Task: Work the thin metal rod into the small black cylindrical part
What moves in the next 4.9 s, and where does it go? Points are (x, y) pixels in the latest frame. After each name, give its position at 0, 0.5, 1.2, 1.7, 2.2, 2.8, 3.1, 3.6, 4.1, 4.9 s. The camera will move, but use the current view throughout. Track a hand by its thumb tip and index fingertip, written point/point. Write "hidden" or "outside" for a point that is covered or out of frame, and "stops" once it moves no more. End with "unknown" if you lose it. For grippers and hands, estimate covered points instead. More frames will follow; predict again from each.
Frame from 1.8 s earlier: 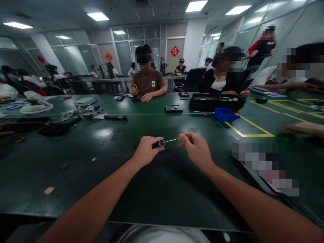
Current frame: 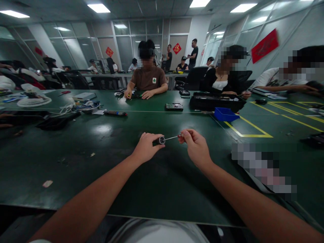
right hand: (183, 130)/(180, 133) (179, 136)/(176, 138) (180, 135)/(176, 136) (184, 129)/(183, 134) (182, 131)/(180, 134) (178, 135)/(176, 141) (177, 137)/(173, 137) (177, 136)/(178, 135) (184, 130)/(182, 134) (181, 131)/(179, 135)

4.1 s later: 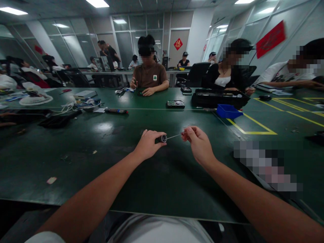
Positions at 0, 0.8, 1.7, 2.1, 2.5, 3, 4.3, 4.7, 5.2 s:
right hand: (186, 128)/(184, 131) (183, 128)/(181, 133) (178, 134)/(176, 137) (179, 133)/(180, 133) (185, 127)/(184, 131) (181, 131)/(179, 133) (185, 129)/(182, 132) stops

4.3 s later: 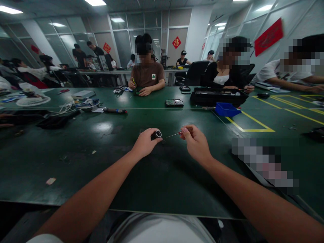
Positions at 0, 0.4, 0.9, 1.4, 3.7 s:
small black cylindrical part with silver rim: (156, 135) (156, 135) (161, 142) (153, 137) hidden
thin metal rod with red handle (screwdriver): (177, 134) (177, 133) (176, 134) (175, 135) (171, 139)
left hand: (161, 139)/(161, 132) (162, 137)/(160, 134) (166, 146)/(165, 141) (158, 137)/(160, 136) unknown
right hand: (183, 128)/(181, 131) (183, 128)/(180, 131) (182, 129)/(180, 131) (181, 130)/(179, 132) (176, 133)/(174, 136)

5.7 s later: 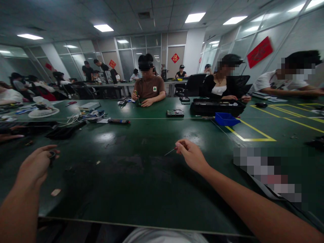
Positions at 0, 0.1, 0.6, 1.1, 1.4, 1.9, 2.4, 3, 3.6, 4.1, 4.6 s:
small black cylindrical part with silver rim: (52, 157) (68, 148) (136, 139) (160, 146) (159, 146) (161, 147) stops
thin metal rod with red handle (screwdriver): (173, 150) (173, 150) (175, 142) (177, 145) (178, 148) (176, 144) (175, 144) (176, 147) (176, 145) stops
left hand: (58, 155)/(58, 148) (72, 150)/(75, 142) (139, 141)/(144, 135) (162, 151)/(164, 145) (161, 152)/(163, 142) (164, 152)/(166, 143) stops
right hand: (177, 143)/(175, 146) (177, 143)/(175, 147) (178, 144)/(175, 141) (175, 143)/(179, 150) (183, 140)/(180, 142) (182, 140)/(179, 140) (180, 140)/(179, 143) (180, 141)/(177, 141) (180, 141)/(180, 143) (184, 137)/(182, 142) (183, 139)/(182, 143)

